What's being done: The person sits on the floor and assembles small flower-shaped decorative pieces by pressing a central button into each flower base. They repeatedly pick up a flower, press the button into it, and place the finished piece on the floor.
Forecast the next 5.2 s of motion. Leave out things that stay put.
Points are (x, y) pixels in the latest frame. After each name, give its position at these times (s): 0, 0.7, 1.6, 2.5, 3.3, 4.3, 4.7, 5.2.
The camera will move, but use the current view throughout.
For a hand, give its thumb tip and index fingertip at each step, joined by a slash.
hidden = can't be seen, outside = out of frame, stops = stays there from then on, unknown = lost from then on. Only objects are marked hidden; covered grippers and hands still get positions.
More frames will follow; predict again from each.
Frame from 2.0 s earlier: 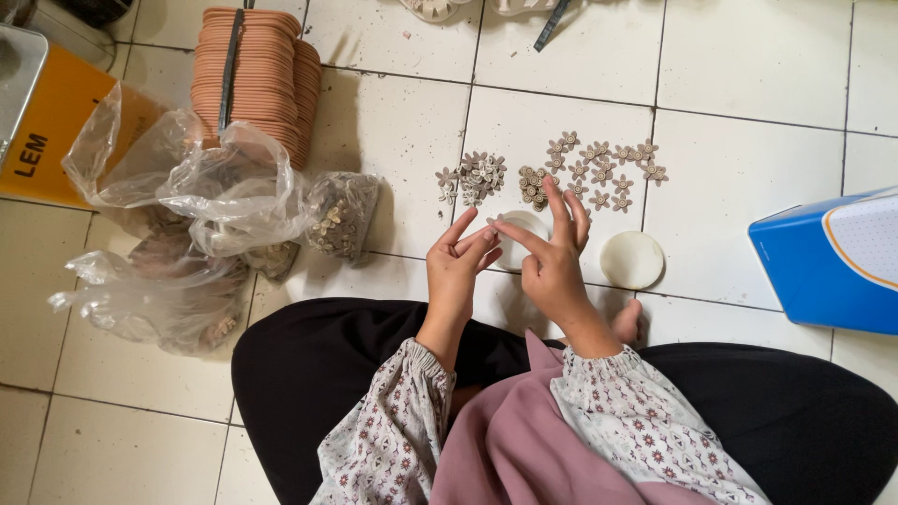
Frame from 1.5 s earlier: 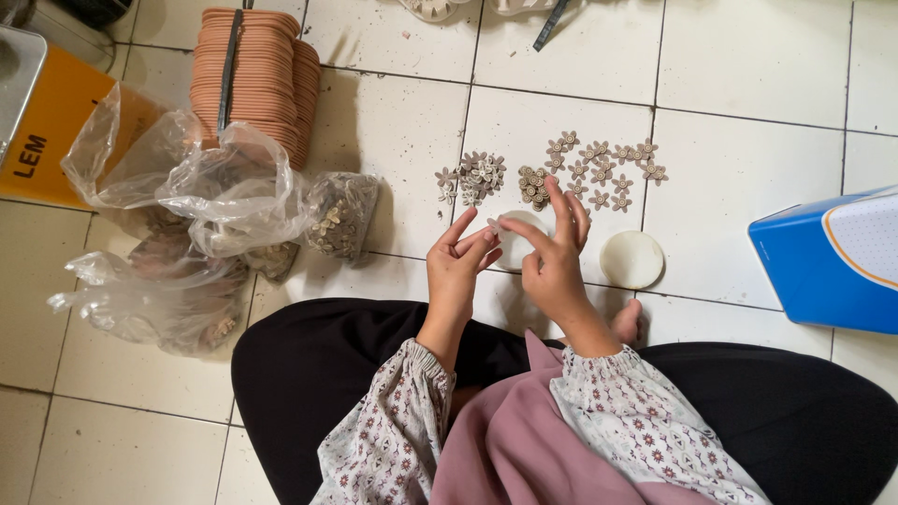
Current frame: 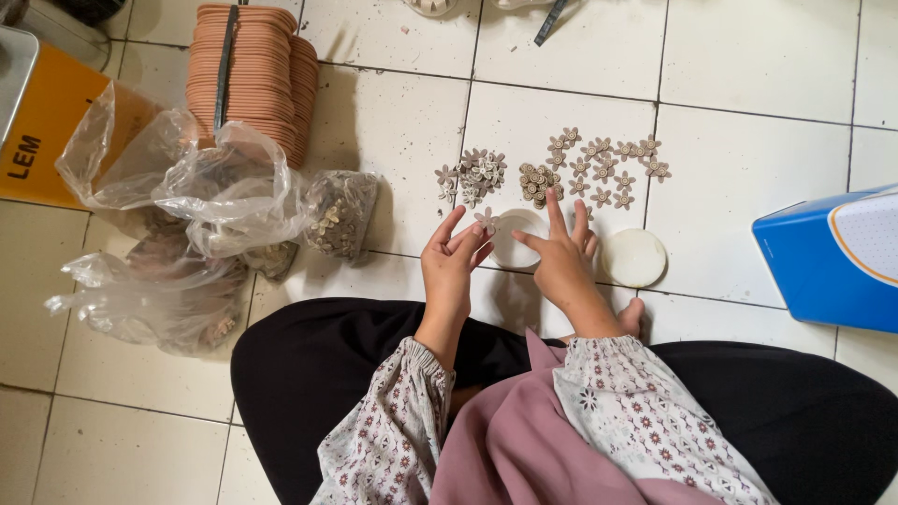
left hand: (477, 227)/(464, 208) (477, 227)/(462, 208) (484, 228)/(467, 208) stops
right hand: (554, 263)/(513, 240) (575, 246)/(528, 223) (575, 245)/(549, 214) (545, 258)/(515, 229) (552, 246)/(519, 217) (546, 248)/(500, 227) (544, 249)/(500, 227) (632, 211)/(627, 183)

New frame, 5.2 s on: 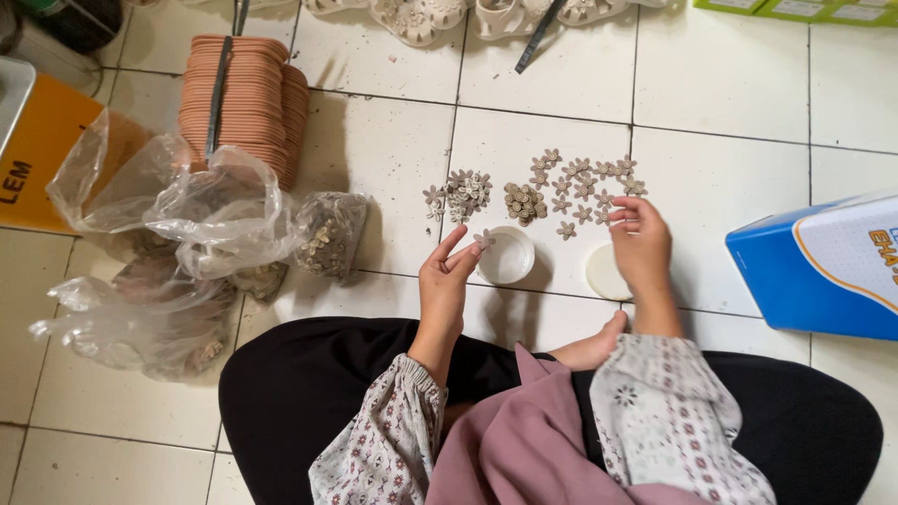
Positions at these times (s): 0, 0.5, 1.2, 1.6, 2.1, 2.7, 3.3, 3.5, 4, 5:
taupe flower-shaped piece: (484, 241) (481, 241) (482, 244) (487, 245) (482, 240) (481, 241) (499, 252) stops
small round button: hidden hidden hidden hidden hidden (541, 231) (523, 242) (514, 244) (506, 247) (500, 249)
left hand: (477, 249)/(465, 228) (474, 249)/(461, 230) (475, 252)/(462, 233) (481, 251)/(468, 229) (475, 248)/(459, 227) (475, 249)/(460, 228) (493, 255)/(483, 230) stops
right hand: (613, 228)/(608, 201) (553, 224)/(557, 192) (555, 212)/(566, 181) (556, 211)/(576, 185) (544, 227)/(548, 198) (537, 231)/(557, 190) (527, 244)/(546, 201) (521, 244)/(535, 208) (512, 251)/(523, 218) (507, 253)/(515, 223)

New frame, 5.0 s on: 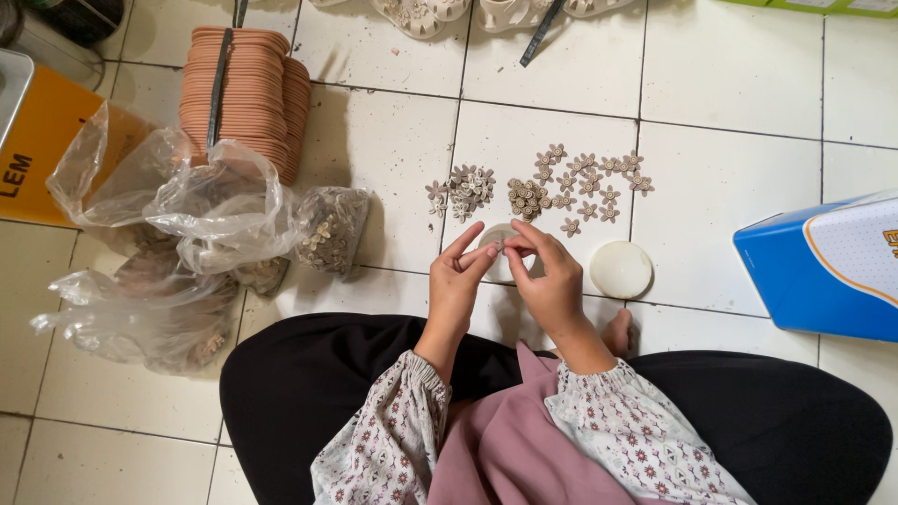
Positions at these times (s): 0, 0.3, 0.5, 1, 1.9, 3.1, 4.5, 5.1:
taupe flower-shaped piece: (501, 247) (499, 248) (495, 243) (488, 247) (488, 243) (497, 255) (565, 169) (565, 169)
left hand: (495, 251)/(481, 224) (494, 253)/(482, 226) (479, 246)/(473, 223) (487, 248)/(465, 221) (463, 244)/(449, 216) (493, 255)/(454, 220) (453, 224)/(444, 215) (442, 221)/(441, 233)
right hand: (510, 250)/(518, 220) (510, 253)/(506, 224) (536, 252)/(522, 219) (552, 241)/(542, 207) (548, 242)/(538, 207) (507, 249)/(512, 223) (546, 231)/(554, 205) (545, 247)/(549, 218)

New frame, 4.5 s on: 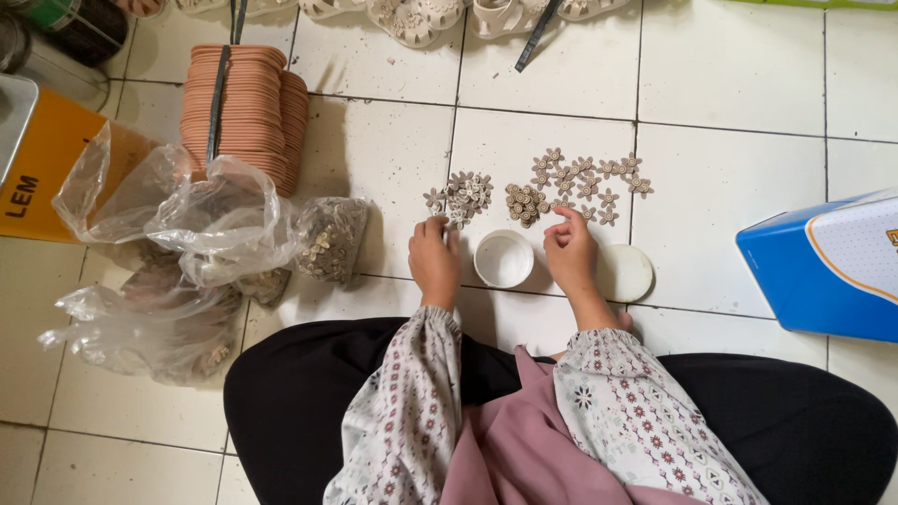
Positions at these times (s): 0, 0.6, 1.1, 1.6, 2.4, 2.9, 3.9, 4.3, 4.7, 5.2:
taupe flower-shaped piece: hidden hidden (464, 274) (470, 252) (469, 250) (477, 250) stops
left hand: (454, 229)/(445, 221) (443, 227)/(442, 239) (459, 277)/(460, 267) (469, 256)/(470, 249) (457, 253)/(462, 238) (471, 256)/(474, 250) (467, 252)/(460, 233) (472, 252)/(459, 233) unknown
right hand: (548, 234)/(555, 207) (547, 251)/(550, 222) (537, 280)/(502, 253) (538, 281)/(501, 256) (539, 277)/(505, 254) (571, 267)/(545, 232) (540, 268)/(516, 242) (546, 276)/(521, 245) (515, 284)/(487, 254) (520, 284)/(483, 249)

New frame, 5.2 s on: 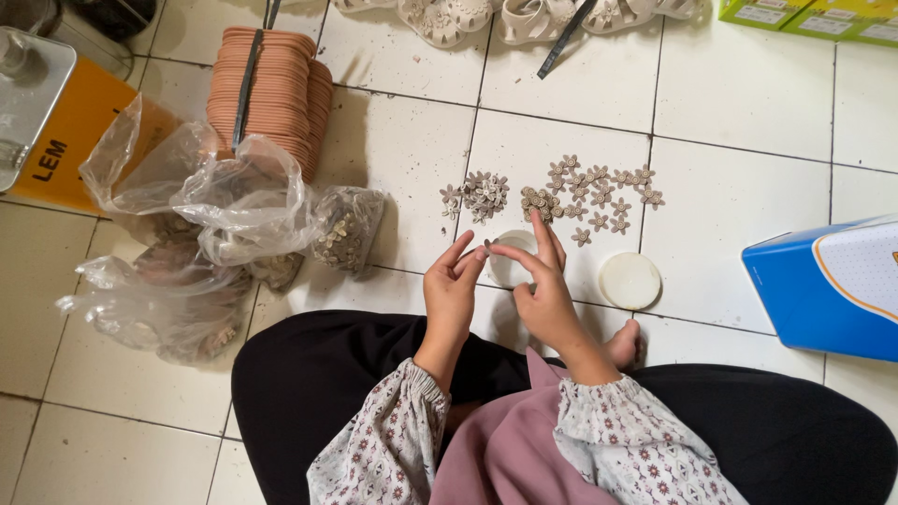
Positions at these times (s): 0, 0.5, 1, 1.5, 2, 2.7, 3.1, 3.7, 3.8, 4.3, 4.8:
right hand: (527, 286)/(494, 250) (530, 281)/(486, 249) (531, 278)/(489, 249) (532, 280)/(487, 251) (530, 278)/(485, 252) (523, 283)/(500, 248) (535, 275)/(493, 251) (534, 274)/(496, 248) (536, 274)/(500, 248) (596, 241)/(600, 207) (544, 230)/(549, 198)

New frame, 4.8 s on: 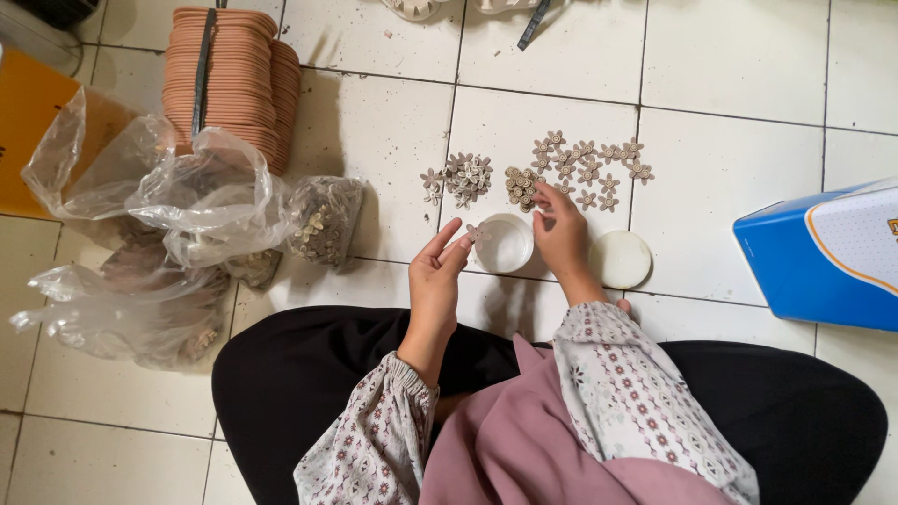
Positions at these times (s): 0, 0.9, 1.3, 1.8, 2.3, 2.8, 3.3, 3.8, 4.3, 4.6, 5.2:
small round button: hidden hidden hidden hidden (499, 227) (486, 234) (478, 232) (471, 230) (464, 228) (468, 229) (475, 231)
left hand: (467, 242)/(460, 221) (468, 243)/(460, 223) (470, 242)/(462, 221) (471, 244)/(464, 223) (474, 241)/(465, 219) (476, 240)/(467, 217) (470, 239)/(461, 216) (470, 238)/(451, 215) (444, 230)/(442, 212) (467, 238)/(441, 217) (470, 241)/(444, 215)
right hand: (533, 210)/(536, 177) (536, 208)/(542, 175) (547, 209)/(553, 178) (556, 205)/(571, 170) (507, 230)/(519, 200) (492, 238)/(499, 211) (510, 244)/(498, 217) (539, 230)/(539, 196) (542, 225)/(540, 192) (534, 229)/(529, 196) (506, 228)/(502, 204)

